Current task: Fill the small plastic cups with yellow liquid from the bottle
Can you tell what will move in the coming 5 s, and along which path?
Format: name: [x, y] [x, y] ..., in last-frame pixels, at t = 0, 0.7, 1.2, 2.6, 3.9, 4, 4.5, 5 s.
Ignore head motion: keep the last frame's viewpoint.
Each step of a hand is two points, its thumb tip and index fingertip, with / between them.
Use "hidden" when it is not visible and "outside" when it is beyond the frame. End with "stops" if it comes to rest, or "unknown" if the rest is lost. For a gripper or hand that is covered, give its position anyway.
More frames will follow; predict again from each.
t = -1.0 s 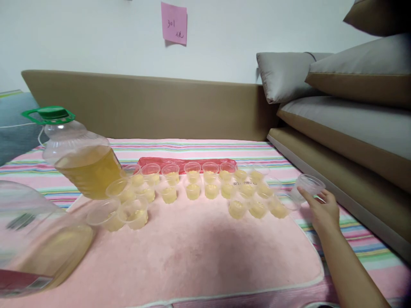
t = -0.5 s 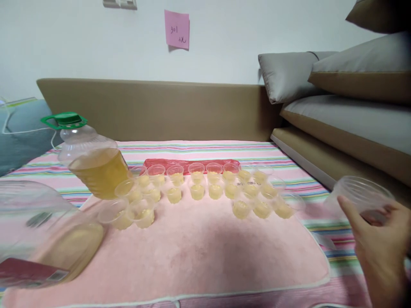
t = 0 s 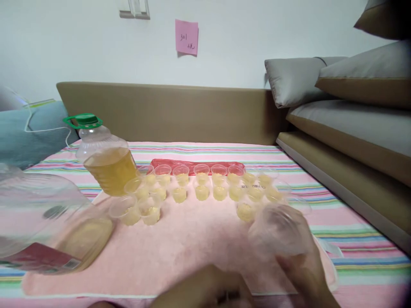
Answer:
stack of clear plastic cups: [276, 232] [224, 242] [225, 241] [223, 250] [224, 251] [224, 251] [236, 249] [341, 202]
single empty clear plastic cup: hidden hidden hidden hidden hidden hidden [198, 238] [195, 228]
right hand: [273, 247]/[278, 210] [224, 262]/[233, 229] [225, 255]/[235, 226] [228, 259]/[228, 232] [228, 261]/[230, 243] [228, 261]/[229, 244] [231, 256]/[235, 236] [312, 215]/[379, 205]

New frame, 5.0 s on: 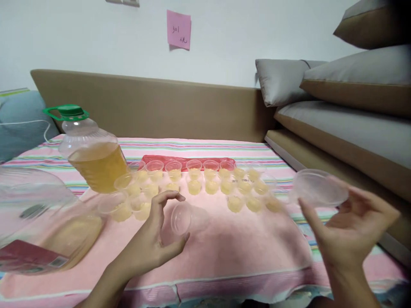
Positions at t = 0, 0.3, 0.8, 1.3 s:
stack of clear plastic cups: [316, 191] [324, 180] [303, 185] [302, 185]
single empty clear plastic cup: [187, 220] [188, 222] [195, 224] [201, 218]
left hand: [181, 230]/[177, 199] [183, 235]/[183, 203] [195, 234]/[194, 203] [198, 223]/[195, 197]
right hand: [292, 203]/[345, 192] [308, 175]/[349, 180] [292, 183]/[317, 184] [292, 186]/[320, 184]

